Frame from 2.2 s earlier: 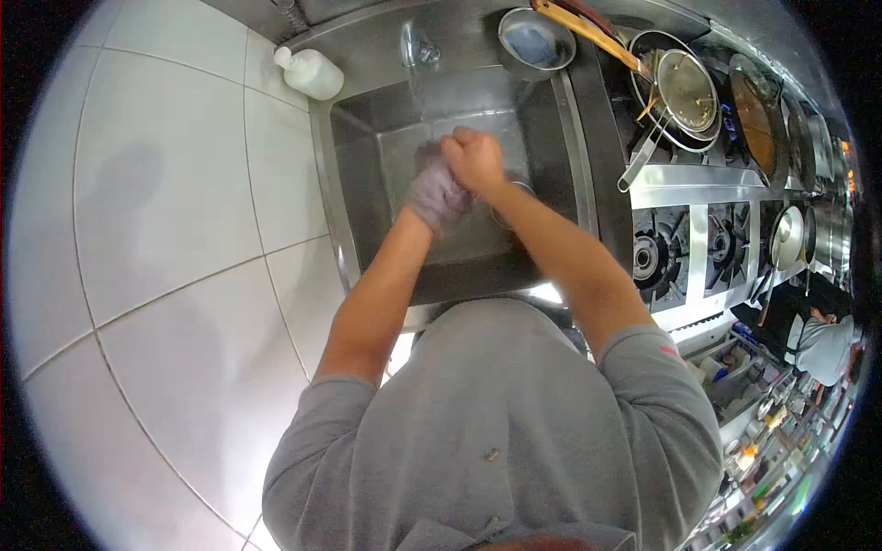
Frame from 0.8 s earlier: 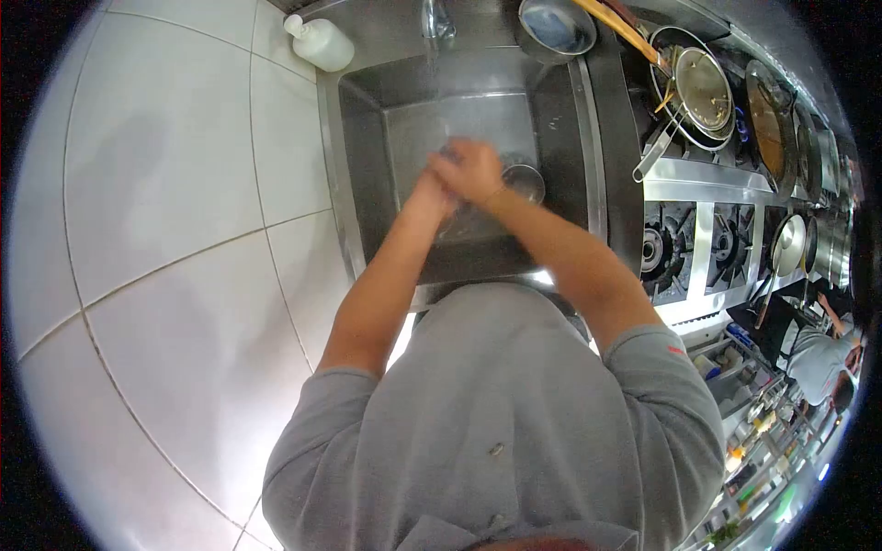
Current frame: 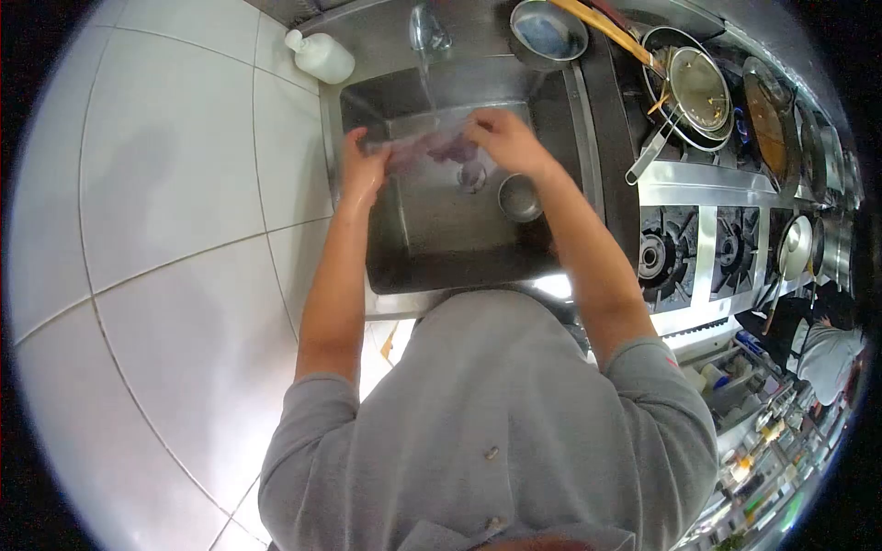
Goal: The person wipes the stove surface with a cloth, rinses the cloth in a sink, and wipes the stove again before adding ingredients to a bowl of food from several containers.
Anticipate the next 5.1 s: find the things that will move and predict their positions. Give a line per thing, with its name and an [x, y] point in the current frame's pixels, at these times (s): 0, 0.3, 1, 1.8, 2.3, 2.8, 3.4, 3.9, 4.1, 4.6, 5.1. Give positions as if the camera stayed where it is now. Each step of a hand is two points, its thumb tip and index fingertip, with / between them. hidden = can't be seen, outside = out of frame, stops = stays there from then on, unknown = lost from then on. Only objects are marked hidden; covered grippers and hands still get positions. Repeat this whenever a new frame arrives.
purple cloth: [434, 146] [489, 149] [439, 160] [449, 167] [442, 114] [417, 121] [482, 215] [452, 207] [493, 235] [505, 256] [514, 275]
left hand: [383, 144]/[373, 139] [419, 133]/[435, 139] [437, 149]/[444, 159] [440, 147]/[448, 164] [430, 90]/[434, 111] [406, 100]/[409, 103] [469, 146]/[487, 154] [466, 173]/[470, 180] [452, 228]/[438, 231] [516, 221]/[538, 228] [516, 214]/[538, 225]
right hand: [469, 134]/[463, 131] [421, 153]/[416, 151] [444, 155]/[458, 148] [434, 126]/[457, 137] [454, 104]/[456, 98] [424, 81]/[430, 84] [463, 139]/[470, 149] [467, 201]/[482, 188] [487, 230]/[490, 231] [509, 248]/[520, 251] [518, 235]/[524, 230]

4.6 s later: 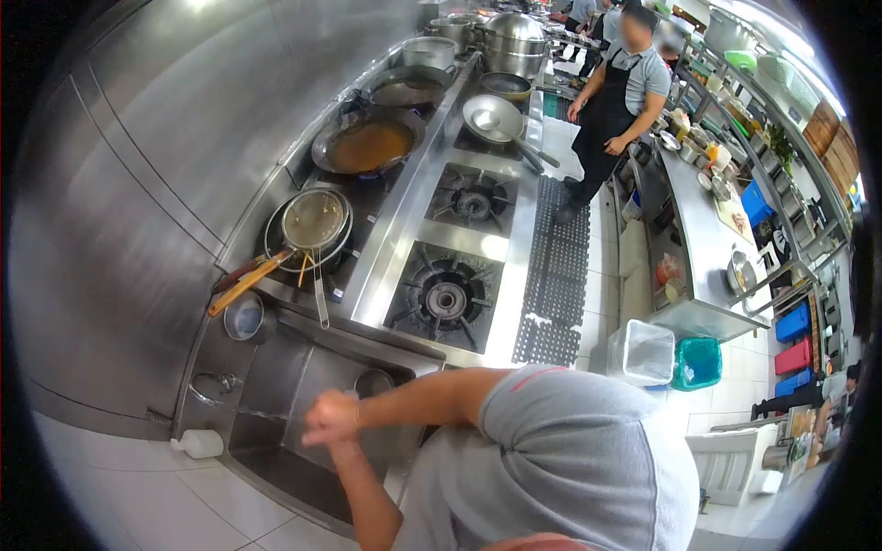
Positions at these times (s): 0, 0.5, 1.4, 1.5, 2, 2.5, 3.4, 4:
purple cloth: [337, 435] [358, 435] [334, 402] [320, 422] [322, 430] [310, 423] [286, 438] [292, 431]
left hand: [319, 416]/[330, 405] [318, 413]/[337, 401] [296, 423]/[302, 412] [300, 421]/[309, 410] [292, 412]/[315, 403] [291, 435]/[293, 423] [265, 424]/[280, 424] [275, 432]/[279, 420]
right hand: [314, 432]/[325, 426] [315, 421]/[319, 415] [279, 456]/[288, 451] [286, 466]/[297, 454] [292, 417]/[304, 409] [287, 404]/[290, 401] [294, 439]/[298, 434] [263, 415]/[265, 419]

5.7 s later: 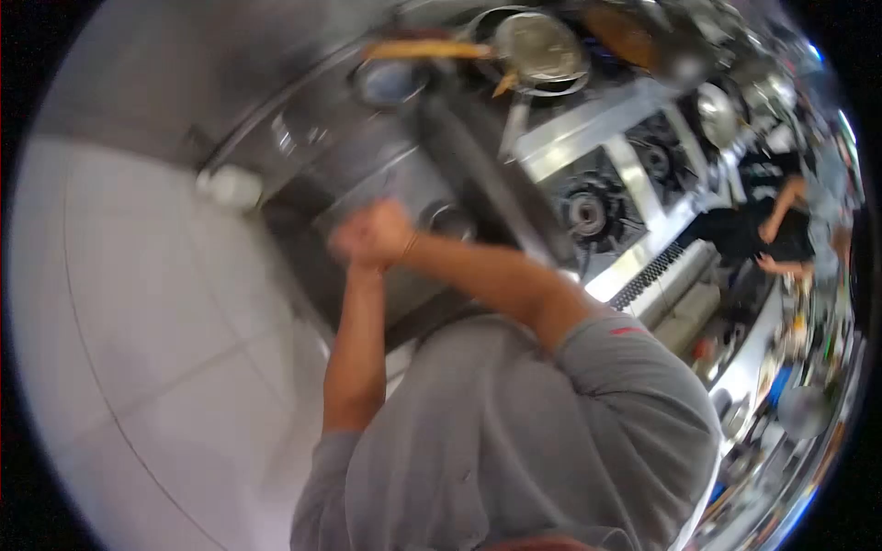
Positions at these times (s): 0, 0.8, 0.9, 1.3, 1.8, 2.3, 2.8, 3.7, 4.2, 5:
purple cloth: hidden [359, 221] [360, 198] [376, 248] [353, 230] [334, 176] [309, 182] [348, 216] [335, 199] [339, 169]
left hand: [381, 221]/[392, 207] [353, 247]/[350, 239] [345, 239]/[347, 233] [352, 203]/[371, 202] [331, 211]/[346, 206] [340, 154]/[347, 163] [307, 172]/[308, 175] [327, 188]/[346, 183] [312, 209]/[323, 195] [325, 159]/[329, 166]
right hand: [345, 253]/[355, 245] [362, 212]/[355, 204] [360, 174]/[349, 169] [333, 224]/[356, 220] [310, 195]/[317, 190] [335, 161]/[335, 169] [319, 194]/[316, 168] [320, 197]/[330, 186] [301, 236]/[305, 225] [338, 177]/[333, 154]

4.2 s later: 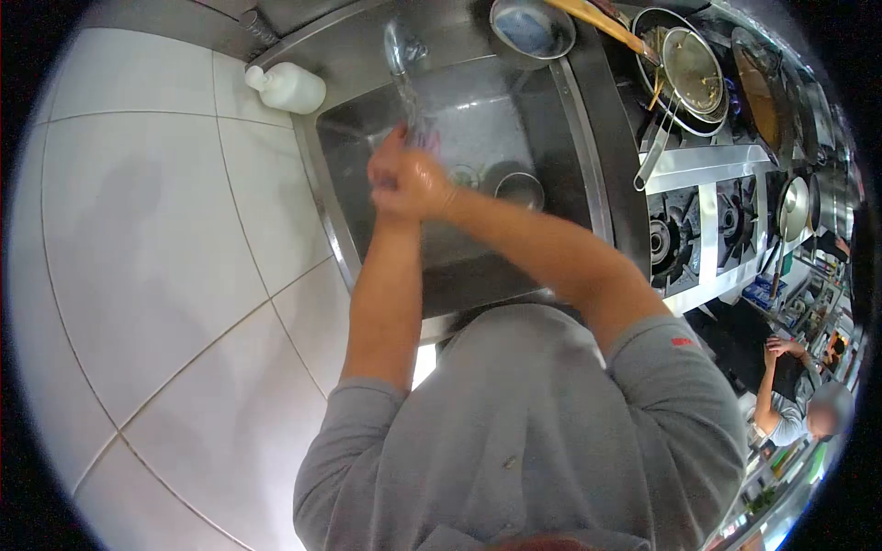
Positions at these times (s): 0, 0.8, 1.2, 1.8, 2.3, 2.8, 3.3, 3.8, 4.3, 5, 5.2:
purple cloth: [420, 141] [439, 109] [384, 119] [413, 128] [426, 170] [461, 131] [428, 116] [324, 129] [434, 177] [420, 139] [412, 139]
left hand: [381, 136]/[398, 124] [424, 90]/[424, 97] [370, 113]/[372, 106] [395, 125]/[421, 112] [408, 124]/[429, 120] [416, 127]/[435, 123] [412, 94]/[414, 100] [260, 143]/[269, 123] [410, 135]/[429, 128] [402, 132]/[425, 126] [431, 135]/[439, 129]
right hand: [375, 184]/[383, 171] [437, 119]/[439, 89] [408, 128]/[407, 111] [385, 181]/[393, 153] [396, 130]/[409, 123] [404, 146]/[414, 138] [422, 122]/[421, 93] [411, 132]/[412, 121] [400, 156]/[416, 145] [385, 187]/[395, 178] [392, 143]/[403, 141]

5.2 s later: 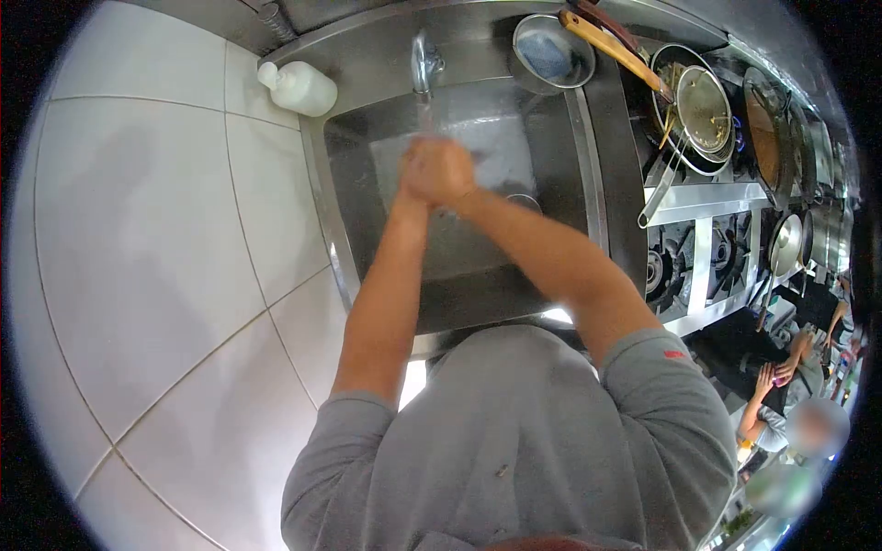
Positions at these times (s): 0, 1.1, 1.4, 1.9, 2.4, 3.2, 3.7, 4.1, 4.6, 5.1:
purple cloth: [424, 156] [395, 149] [426, 148] [467, 138] [412, 120] [415, 146] [453, 168] [482, 186] [452, 152] [392, 145]
left hand: [443, 154]/[451, 148] [395, 260]/[370, 241] [389, 276]/[362, 251] [456, 140]/[448, 120] [412, 134]/[414, 111] [387, 119]/[403, 126] [455, 202]/[478, 200] [461, 151]/[459, 145] [426, 107]/[426, 92] [423, 183]/[418, 134]
right hand: [404, 158]/[414, 158] [411, 113]/[404, 120] [412, 114]/[408, 122] [497, 131]/[484, 127] [420, 143]/[424, 123] [419, 134]/[422, 138] [464, 254]/[462, 236] [523, 212]/[537, 183] [468, 206]/[467, 216] [398, 114]/[389, 130]

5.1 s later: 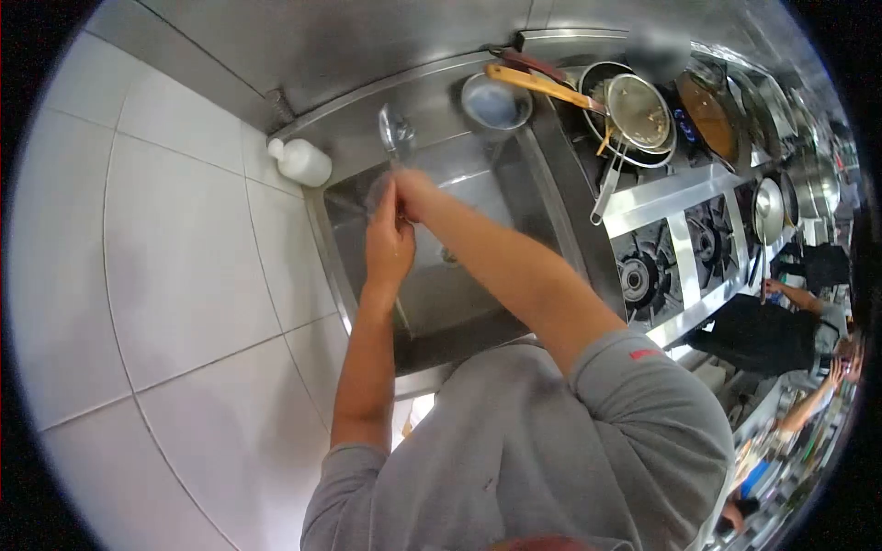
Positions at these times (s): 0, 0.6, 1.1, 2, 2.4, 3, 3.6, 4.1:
purple cloth: [378, 194] [432, 194] [484, 240] [474, 275] [437, 246] [456, 268] [418, 192] [396, 202]
left hand: [403, 217]/[393, 179] [443, 200]/[445, 185] [470, 238]/[475, 221] [484, 250]/[467, 253] [430, 225]/[448, 226] [444, 241]/[456, 233] [413, 154]/[411, 159] [405, 199]/[402, 191]
right hand: [381, 172]/[375, 186] [439, 215]/[441, 219] [467, 277]/[482, 242] [498, 235]/[456, 266] [452, 262]/[460, 255] [462, 258]/[463, 240] [440, 226]/[446, 222] [391, 180]/[389, 186]

